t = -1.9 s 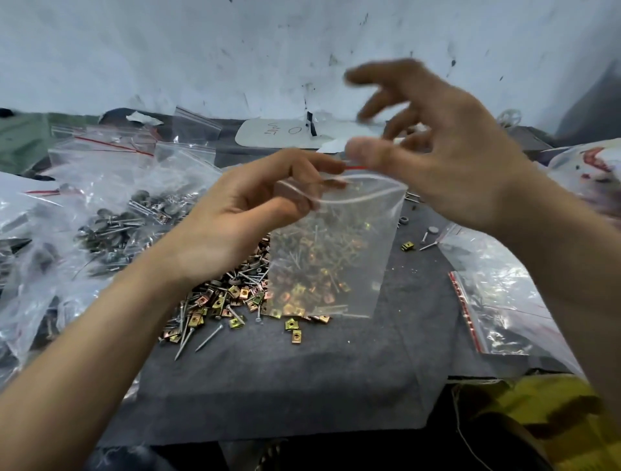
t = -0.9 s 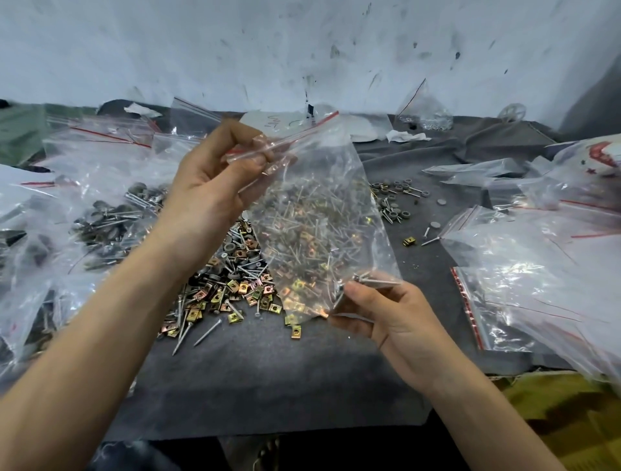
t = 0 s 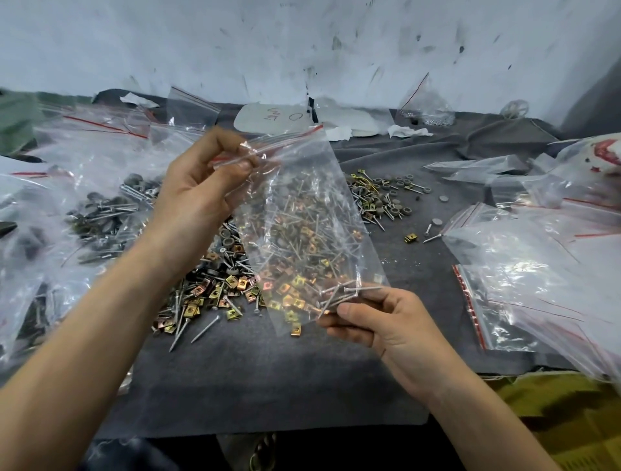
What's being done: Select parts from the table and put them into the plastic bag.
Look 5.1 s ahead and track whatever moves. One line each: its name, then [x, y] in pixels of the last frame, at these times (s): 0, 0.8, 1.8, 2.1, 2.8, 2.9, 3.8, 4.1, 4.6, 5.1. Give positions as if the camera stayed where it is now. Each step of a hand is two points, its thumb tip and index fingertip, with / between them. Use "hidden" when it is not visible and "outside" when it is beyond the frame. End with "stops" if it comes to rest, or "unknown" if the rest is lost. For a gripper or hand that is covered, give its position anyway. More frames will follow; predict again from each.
clear zip bag with red strip: [307, 233] [213, 193] [205, 219] [224, 230] [274, 261] [277, 255] [295, 246] [273, 231] [272, 238] [262, 239]
brass square clip nut: hidden hidden hidden hidden [354, 260] [354, 260] [354, 260] [354, 260] [362, 262] [338, 181]
left hand: [251, 168]/[255, 161] [179, 157]/[183, 147] [190, 185]/[204, 196] [206, 201]/[217, 208] [264, 233]/[272, 241] [258, 226]/[269, 234] [282, 220]/[296, 227] [249, 203]/[258, 207] [256, 212]/[262, 218] [247, 217]/[255, 222]
right hand: [341, 313]/[327, 302] [205, 328]/[200, 317] [331, 266]/[332, 263] [333, 272]/[333, 270] [288, 179]/[280, 148] [330, 161]/[328, 132] [320, 171]/[325, 155] [371, 156]/[369, 144] [358, 268]/[359, 259] [337, 195]/[344, 187]

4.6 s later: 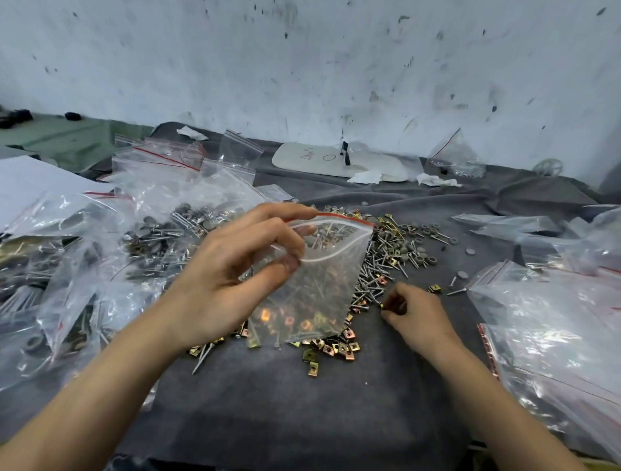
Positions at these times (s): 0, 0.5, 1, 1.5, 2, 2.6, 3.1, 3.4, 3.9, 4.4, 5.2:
clear zip bag with red strip: [309, 282] [300, 282] [282, 276] [291, 283] [296, 270] [221, 262] [231, 278] [200, 276] [223, 288] [242, 296] [211, 285]
brass square clip nut: [386, 308] [373, 234] hidden hidden hidden hidden hidden hidden hidden hidden hidden
left hand: [297, 257]/[301, 262] [289, 261]/[295, 266] [267, 249]/[279, 247] [281, 260]/[287, 263] [281, 239]/[294, 240] [214, 236]/[222, 239] [217, 256]/[227, 262] [189, 255]/[201, 257] [212, 268]/[222, 274] [226, 279]/[237, 284] [189, 264]/[204, 270]
right hand: [381, 312]/[383, 304] [369, 243]/[377, 237] [323, 302]/[335, 305] [338, 331]/[334, 334] [368, 203]/[368, 201] [292, 326]/[294, 322] [289, 203]/[285, 186] [277, 337]/[275, 327] [297, 347]/[295, 338] [327, 256]/[322, 245] [284, 325]/[285, 312]

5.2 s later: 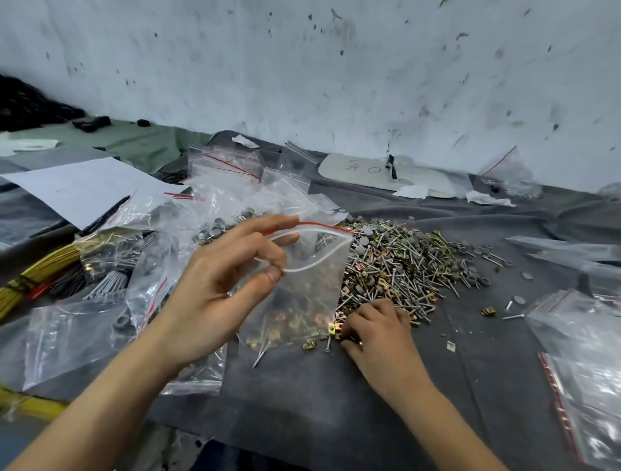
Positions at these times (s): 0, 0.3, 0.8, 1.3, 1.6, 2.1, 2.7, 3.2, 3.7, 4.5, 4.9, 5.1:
clear zip bag with red strip: [294, 286] [296, 291] [310, 294] [290, 286] [293, 290] [313, 292] [309, 294] [309, 298] [307, 298] [315, 306] stops
left hand: [279, 265]/[286, 272] [284, 269]/[289, 277] [296, 271]/[305, 280] [275, 267]/[286, 275] [281, 270]/[291, 279] [294, 272]/[303, 283] [291, 274]/[301, 282] [291, 277]/[300, 286] [290, 275]/[297, 283] [301, 280]/[310, 291] stops
right hand: [335, 332]/[335, 319] [336, 327]/[334, 321] [341, 229]/[338, 219] [356, 280]/[359, 276] [358, 278]/[360, 279] [338, 217]/[334, 202] [376, 254]/[376, 248] [375, 252]/[363, 240] [382, 276]/[376, 266] [384, 290]/[378, 281] [380, 288]/[377, 279] [392, 242]/[392, 232]

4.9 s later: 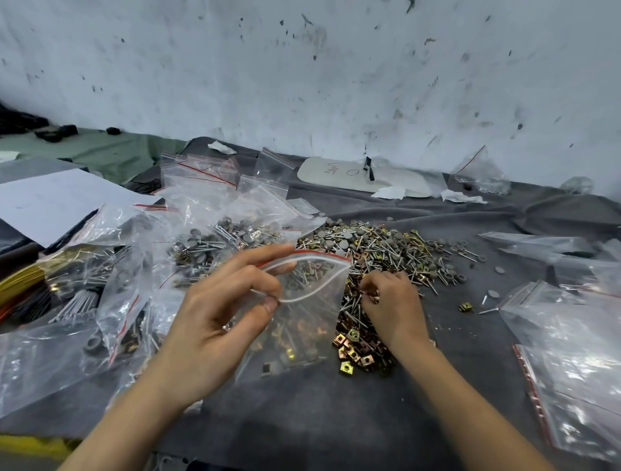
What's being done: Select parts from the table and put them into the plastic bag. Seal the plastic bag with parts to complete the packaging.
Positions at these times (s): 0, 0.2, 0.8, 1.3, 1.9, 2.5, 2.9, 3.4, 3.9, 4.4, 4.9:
clear zip bag with red strip: [293, 314] [295, 312] [298, 313] [286, 306] [290, 304] [276, 302] [300, 304] [345, 342] [352, 348] [353, 354] [355, 354]
left hand: [276, 295]/[286, 302] [278, 291]/[289, 298] [282, 294]/[291, 301] [273, 286]/[281, 292] [275, 282]/[285, 287] [262, 282]/[270, 287] [281, 277]/[292, 278] [306, 292]/[306, 253] [328, 299]/[321, 218] [353, 307]/[337, 217] [351, 306]/[343, 222]
right hand: [362, 290]/[360, 281] [371, 244]/[370, 235] [361, 222]/[350, 217] [330, 256]/[331, 250] [330, 221]/[326, 216] [310, 204]/[314, 199] [347, 265]/[347, 256] [406, 301]/[400, 261] [377, 313]/[381, 310] [358, 313]/[362, 313] [360, 317]/[374, 317]

